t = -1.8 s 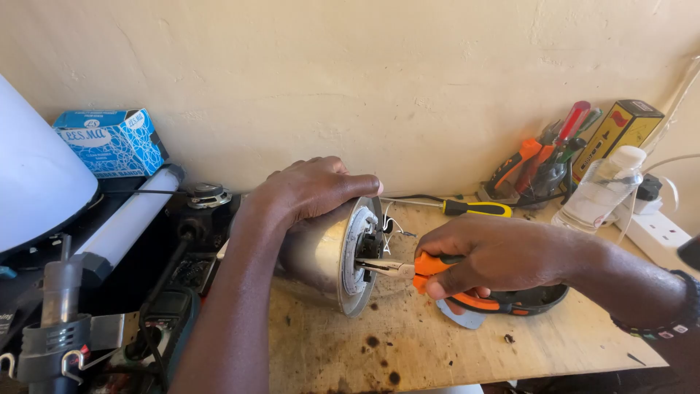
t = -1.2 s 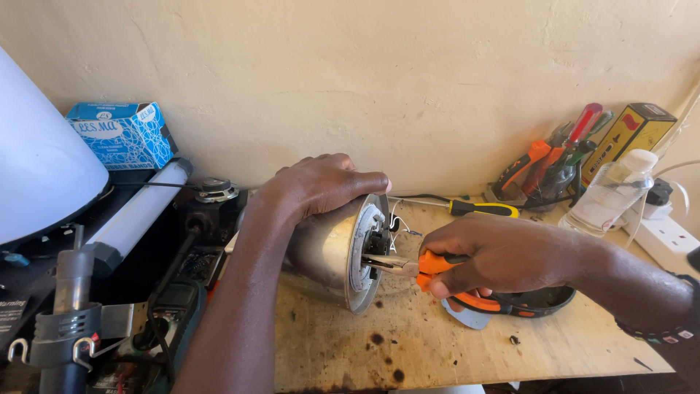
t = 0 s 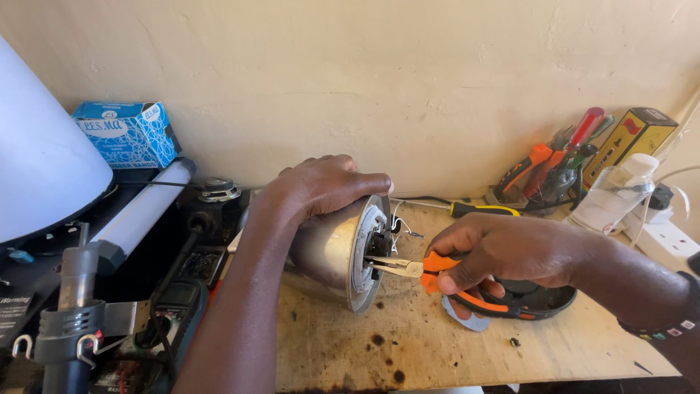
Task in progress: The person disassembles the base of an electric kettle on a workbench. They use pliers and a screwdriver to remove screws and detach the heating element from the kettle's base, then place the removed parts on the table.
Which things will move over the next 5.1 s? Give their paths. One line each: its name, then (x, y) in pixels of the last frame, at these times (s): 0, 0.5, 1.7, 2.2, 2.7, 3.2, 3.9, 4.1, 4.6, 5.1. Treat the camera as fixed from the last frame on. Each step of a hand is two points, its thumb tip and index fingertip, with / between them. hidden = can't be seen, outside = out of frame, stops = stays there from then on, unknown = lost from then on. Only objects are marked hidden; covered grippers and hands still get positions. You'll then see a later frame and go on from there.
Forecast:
orange needle-nose pliers: (436, 273) (488, 229) (436, 215) stops
left hand: (391, 183)/(354, 194) (391, 179)/(351, 172) (391, 181)/(346, 198) (389, 182)/(342, 196) (390, 181)/(345, 198) (390, 182)/(345, 200) (390, 181)/(342, 196) (392, 181)/(345, 199) (389, 182)/(343, 198) (396, 185)/(356, 196)
right hand: (436, 290)/(456, 300) (487, 241)/(495, 236) (362, 260)/(362, 258) (358, 260)/(364, 258) (365, 258)/(362, 262) (363, 262)/(363, 251) (367, 261)/(366, 267) (368, 261)/(367, 262) (366, 267)/(369, 255) (397, 296)/(400, 297)

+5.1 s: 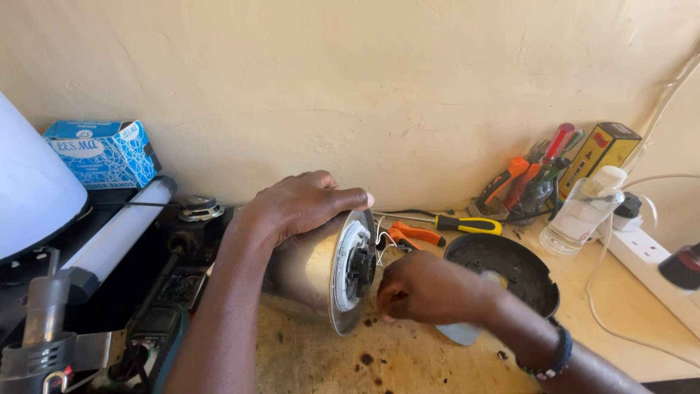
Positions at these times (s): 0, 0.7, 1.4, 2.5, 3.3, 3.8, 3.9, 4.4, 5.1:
steel electric kettle: (314, 268) (302, 274) (305, 281) (303, 231) (298, 234) stops
orange needle-nose pliers: (404, 233) (404, 233) (413, 233) (441, 217) (421, 211) (402, 216) (399, 217) stops
left hand: (378, 200)/(339, 211) (347, 200)/(324, 211) (330, 229)/(327, 207) (327, 173)/(304, 179) (322, 168)/(306, 181) stops
right hand: (383, 311)/(385, 312) (468, 246)/(472, 256) (403, 257)/(416, 241) (426, 240)/(431, 225) (430, 216)/(411, 206) (416, 221)/(395, 211) (413, 219)/(391, 209) (418, 223)/(395, 206) (412, 216)/(396, 200)

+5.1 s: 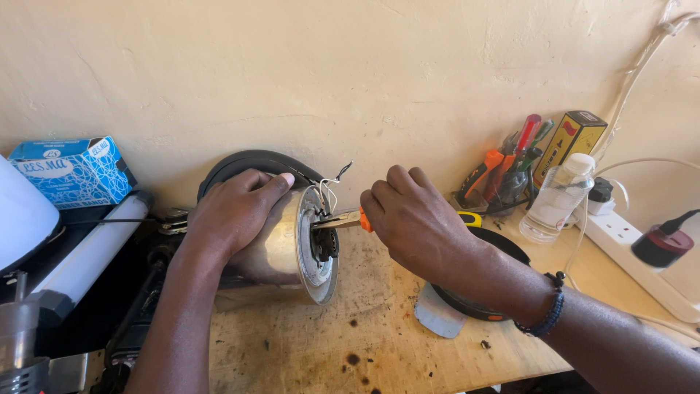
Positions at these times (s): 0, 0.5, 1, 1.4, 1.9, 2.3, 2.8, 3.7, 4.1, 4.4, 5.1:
orange needle-nose pliers: (364, 219) (364, 219) (364, 214) (392, 252) (414, 243) stops
right hand: (390, 215)/(373, 201) (390, 216)/(377, 200) (378, 204)/(374, 194) (399, 272)/(401, 249) (315, 217)/(313, 217) (310, 224)/(309, 220) (320, 230)/(314, 218) stops

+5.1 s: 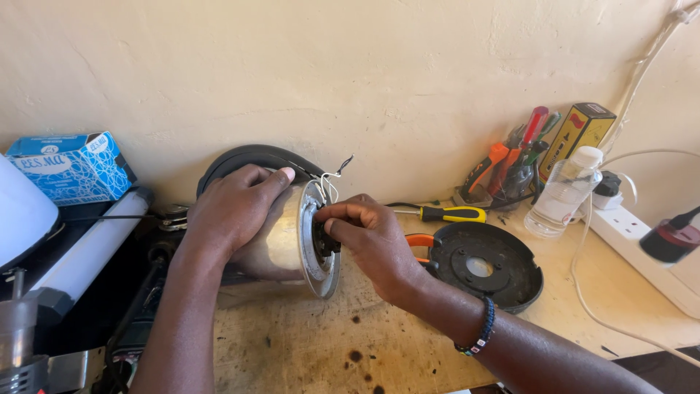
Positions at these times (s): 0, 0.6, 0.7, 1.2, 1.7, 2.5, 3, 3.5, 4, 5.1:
right hand: (323, 225)/(313, 212) (324, 226)/(314, 213) (323, 225)/(314, 211) (326, 219)/(317, 210) (327, 219)/(316, 211) (310, 223)/(312, 217) (317, 218)/(315, 216) (319, 219)/(318, 216) (320, 218)/(318, 214) (417, 211)/(412, 199)

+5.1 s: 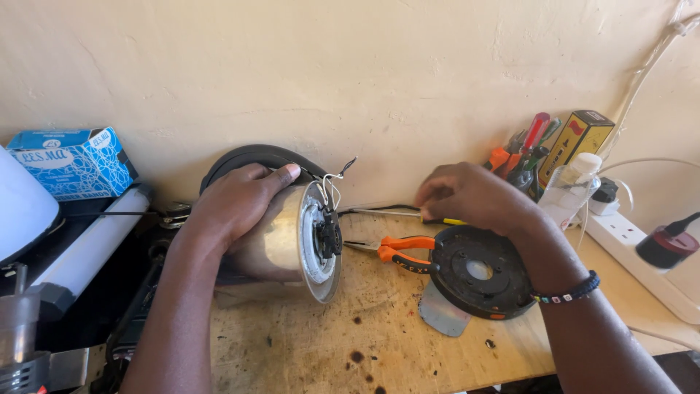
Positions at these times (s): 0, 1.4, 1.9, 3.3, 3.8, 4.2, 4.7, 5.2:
steel electric kettle: (279, 240) (304, 248) (324, 252) (308, 252) (309, 251) (313, 256) (320, 249) (309, 268)
orange needle-nose pliers: (394, 251) (379, 253) (380, 204) (397, 222) (392, 232) (400, 212) (414, 192) (408, 178)
left hand: (301, 164)/(281, 178) (245, 190)/(280, 204) (326, 194)/(303, 183) (300, 182)/(305, 176) (301, 180)/(305, 173) (298, 194)/(303, 185) (303, 195)/(308, 184) (398, 183)/(387, 163)
right hand: (420, 214)/(414, 202) (368, 251)/(356, 247) (358, 203)/(376, 204) (411, 216)/(408, 192) (396, 223)/(391, 207) (403, 189)/(396, 177) (434, 158)/(414, 171) (447, 138)/(410, 147)

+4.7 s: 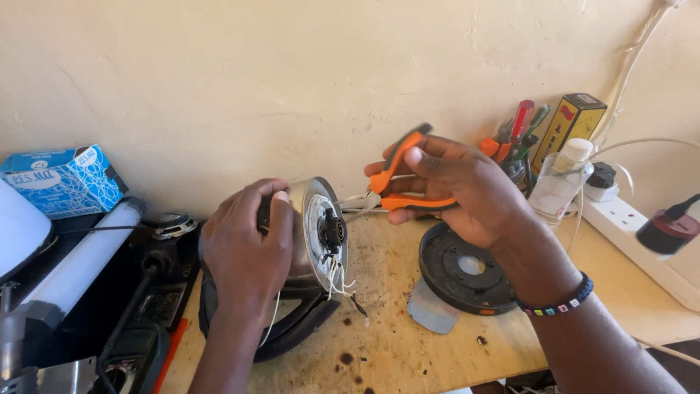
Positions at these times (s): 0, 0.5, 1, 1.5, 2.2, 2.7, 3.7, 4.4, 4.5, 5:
steel electric kettle: (295, 252) (285, 271) (285, 271) (256, 260) stops
orange needle-nose pliers: (388, 189) (384, 176) (375, 176) (366, 193) (343, 219) (344, 223) stops
left hand: (281, 199)/(288, 187) (372, 182)/(366, 162) (348, 175)/(355, 184) (276, 196)/(275, 171) (272, 190)/(280, 172) (270, 192)/(281, 174) (269, 196)/(286, 178) (268, 196)/(289, 184) stops
right hand: (406, 154)/(389, 169) (419, 133)/(386, 144) (388, 141)/(374, 143) (385, 168)/(374, 155) (363, 199)/(351, 189) (360, 198)/(349, 195) (351, 228)/(344, 209) (358, 228)/(349, 197) stops

